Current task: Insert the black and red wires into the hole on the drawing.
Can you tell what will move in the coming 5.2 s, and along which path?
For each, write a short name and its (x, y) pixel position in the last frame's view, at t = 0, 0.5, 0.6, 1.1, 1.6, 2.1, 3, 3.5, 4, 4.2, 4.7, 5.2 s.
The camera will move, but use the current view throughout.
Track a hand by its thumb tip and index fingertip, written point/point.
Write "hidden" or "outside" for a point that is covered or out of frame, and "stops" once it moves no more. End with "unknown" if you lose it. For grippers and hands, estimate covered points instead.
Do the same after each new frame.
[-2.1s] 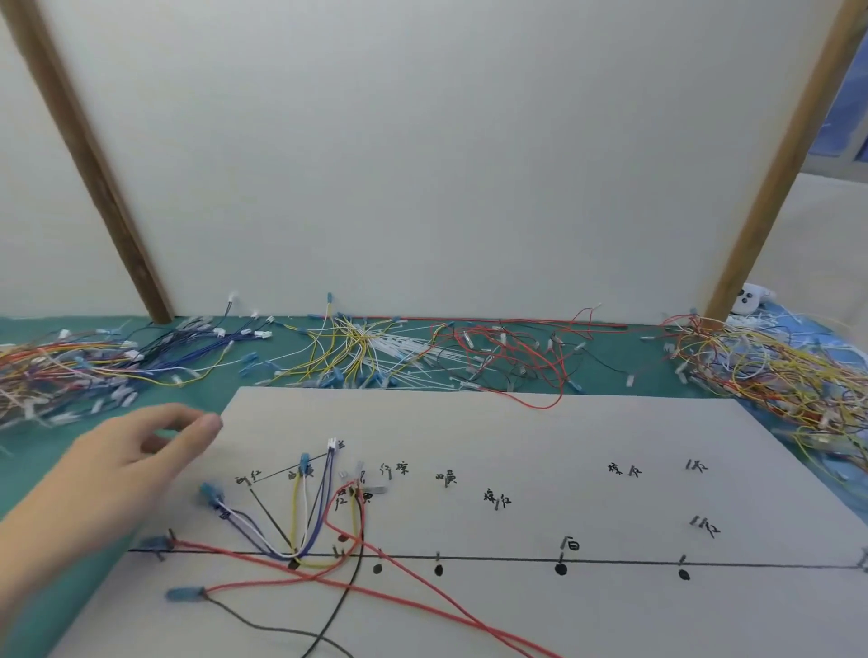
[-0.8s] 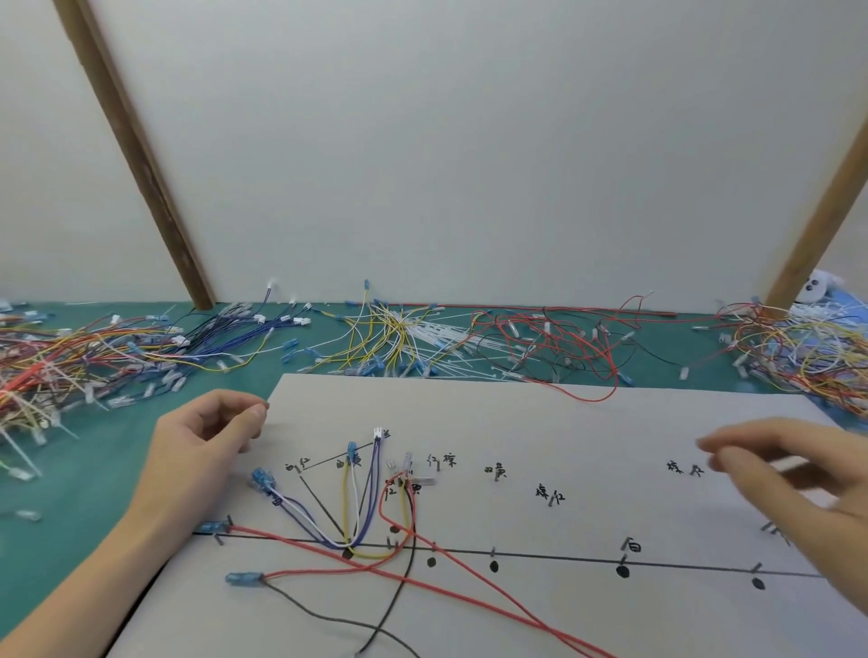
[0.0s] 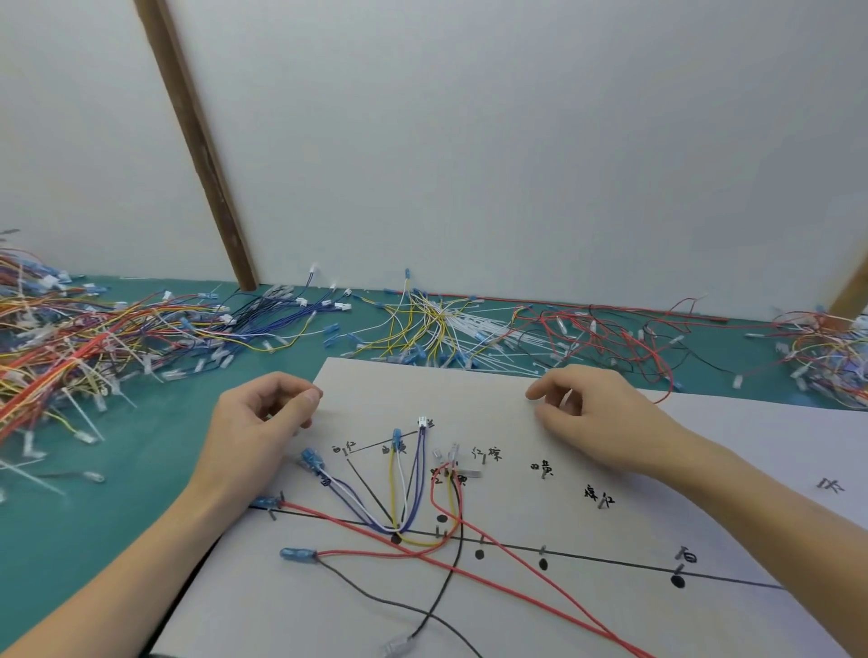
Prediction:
pair of long red wires: (559, 606) (559, 606) (559, 606) (559, 606) (438, 551) (501, 588) (566, 594) (597, 606) (620, 614) hidden hidden hidden
left hand: (315, 393)/(320, 395) (312, 396)/(320, 397) (311, 396)/(319, 397) (309, 396)/(319, 397) (337, 404)/(350, 394) (455, 480)/(464, 455) (454, 480)/(460, 456) unknown
right hand: (543, 405)/(531, 401) (548, 414)/(542, 417) (548, 416)/(541, 419) (509, 440)/(507, 448) (448, 562)/(434, 550) (503, 635)/(477, 576) outside unknown

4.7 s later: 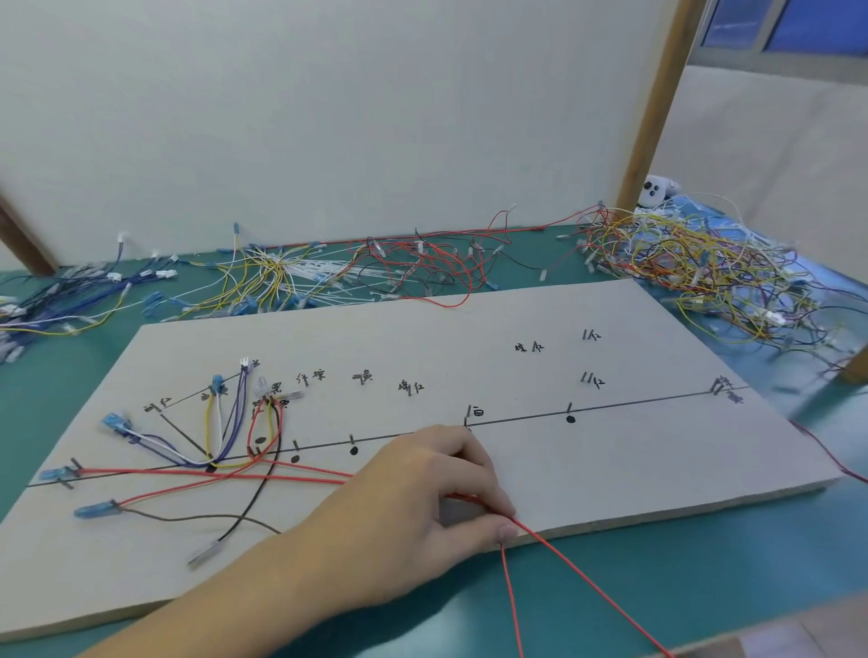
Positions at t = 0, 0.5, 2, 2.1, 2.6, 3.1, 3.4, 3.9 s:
pair of long red wires: hidden hidden hidden (343, 473) (325, 465) (307, 466) (293, 463) (293, 463)
multicolored wire harness: hidden hidden hidden hidden hidden (764, 297) (804, 251) (652, 241)

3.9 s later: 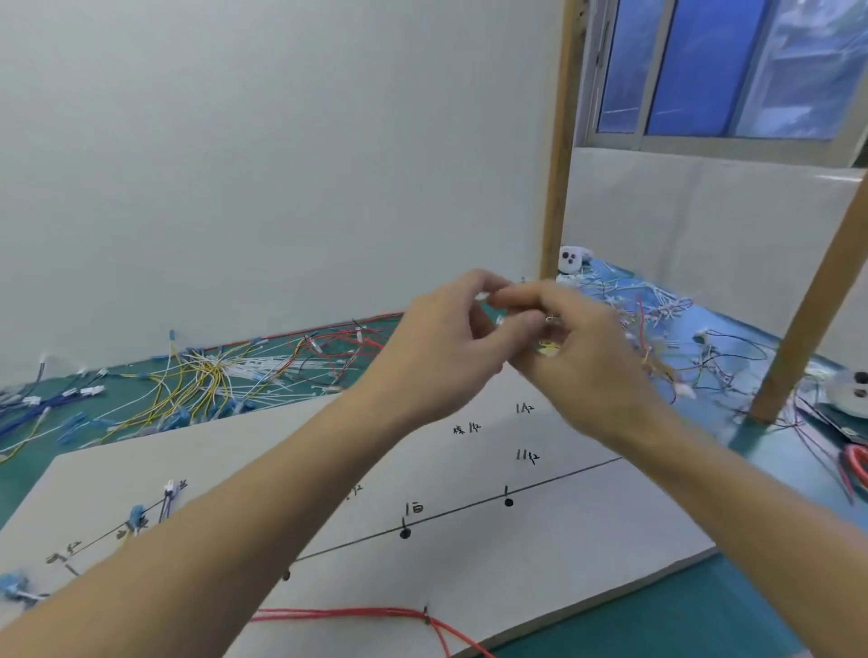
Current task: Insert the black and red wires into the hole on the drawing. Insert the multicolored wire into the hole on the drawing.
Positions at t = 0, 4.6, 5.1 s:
multicolored wire harness: (545, 332) (274, 84) hidden
right hand: (502, 339)/(491, 303) (292, 148)/(298, 118) unknown

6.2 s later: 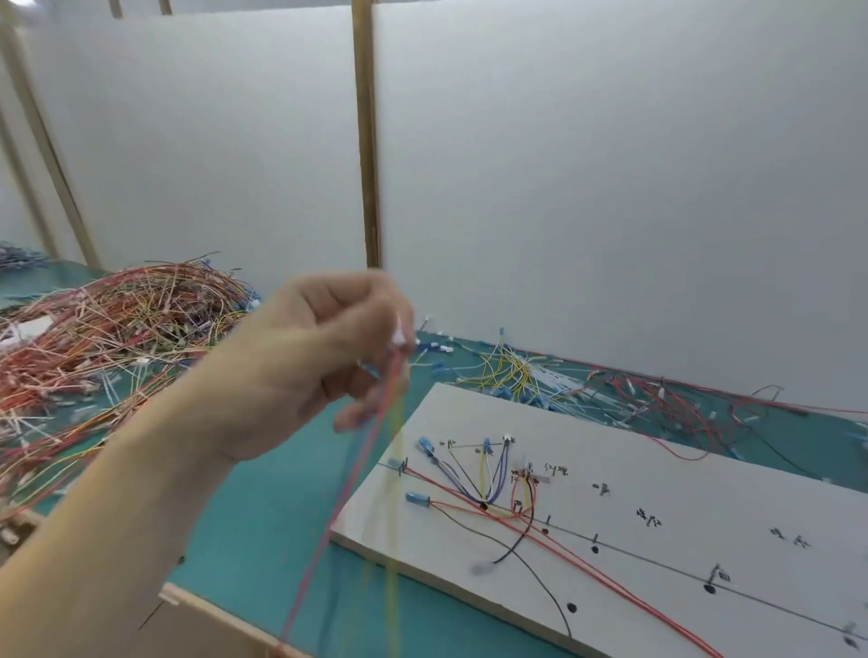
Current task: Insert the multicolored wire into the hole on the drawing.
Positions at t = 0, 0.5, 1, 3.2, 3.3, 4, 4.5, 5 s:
multicolored wire harness: hidden hidden (479, 531) hidden hidden (519, 512) (543, 519) (580, 531)

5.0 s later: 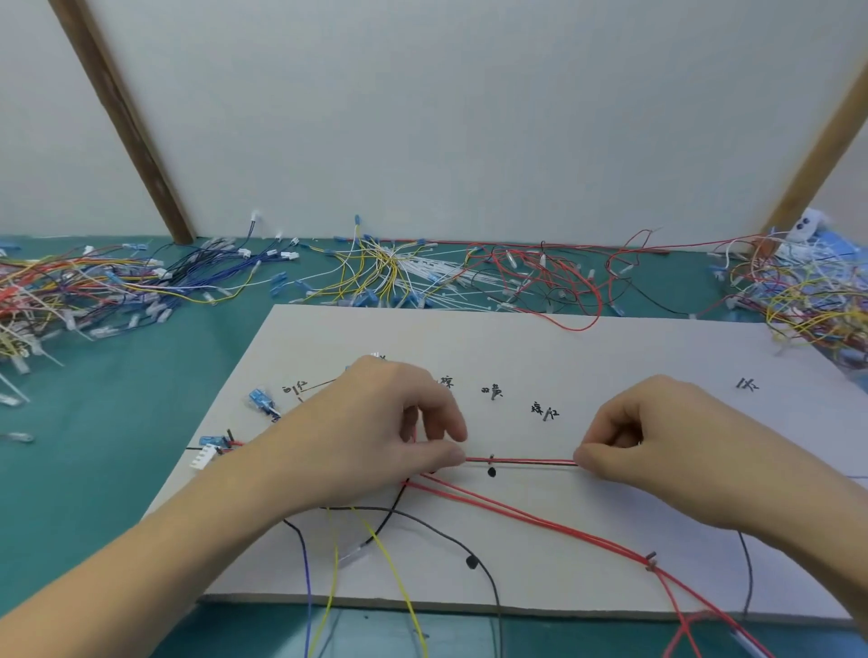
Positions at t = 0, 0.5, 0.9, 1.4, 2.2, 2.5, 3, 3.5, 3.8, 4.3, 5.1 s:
multicolored wire harness: (472, 460) (519, 459) (520, 447) (521, 446) (516, 450) (507, 456) (497, 462) (505, 453) (506, 454) (507, 455) (497, 457)
left hand: (464, 454)/(462, 440) (497, 458)/(513, 457) (498, 460)/(519, 459) (498, 461)/(517, 460) (492, 460)/(503, 457) (480, 458)/(502, 434) (470, 457)/(497, 414) (481, 448)/(502, 452) (492, 451)/(505, 454) (493, 456)/(501, 459) (458, 424)/(439, 456)
right hand: (575, 449)/(587, 469) (594, 447)/(599, 456) (561, 410)/(587, 412) (524, 393)/(561, 383) (555, 476)/(548, 479) (520, 480)/(524, 476) (482, 426)/(486, 449) (477, 424)/(487, 418) (537, 423)/(513, 420) (461, 330)/(467, 340) (414, 371)/(402, 382)

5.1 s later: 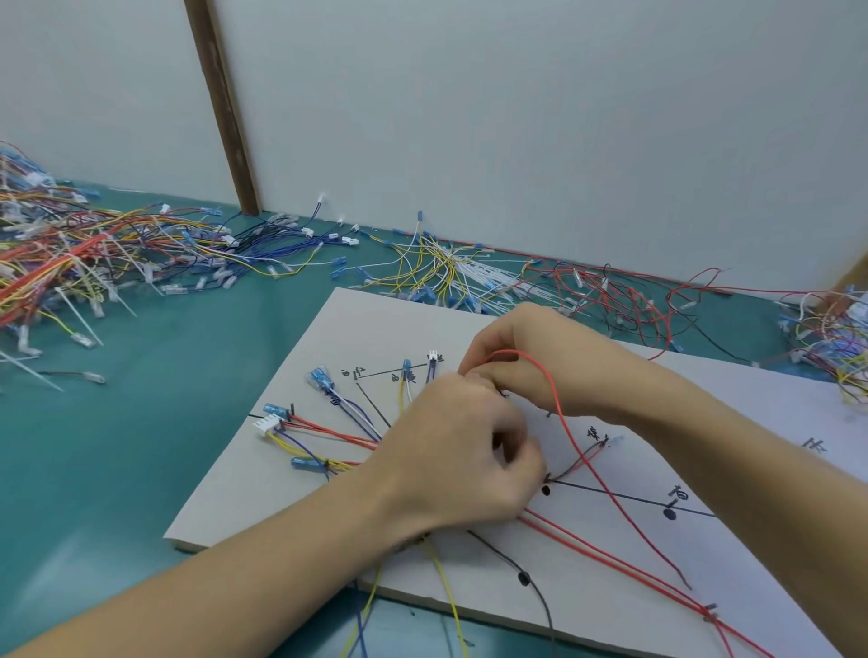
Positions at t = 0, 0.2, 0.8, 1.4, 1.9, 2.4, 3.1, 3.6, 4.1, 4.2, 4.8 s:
multicolored wire harness: (559, 476) (546, 481) (536, 477) (548, 483) stops
left hand: (525, 436)/(501, 466) (460, 355)/(441, 391) (487, 383)/(501, 376) (484, 384)/(500, 377) (476, 375)/(497, 375) (484, 392)/(488, 386) (486, 370)/(483, 382) (486, 368)/(475, 390) (491, 373)/(483, 387) (486, 375)/(485, 386) (476, 375)/(486, 382)
right hand: (478, 375)/(465, 385) (481, 396)/(473, 398) (525, 466)/(509, 461) (585, 559)/(559, 529) (623, 539)/(604, 497) (618, 539)/(605, 502) (611, 540)/(580, 511) (612, 515)/(573, 486) (559, 551)/(543, 496) (564, 551)/(549, 495) (542, 552)/(531, 502)

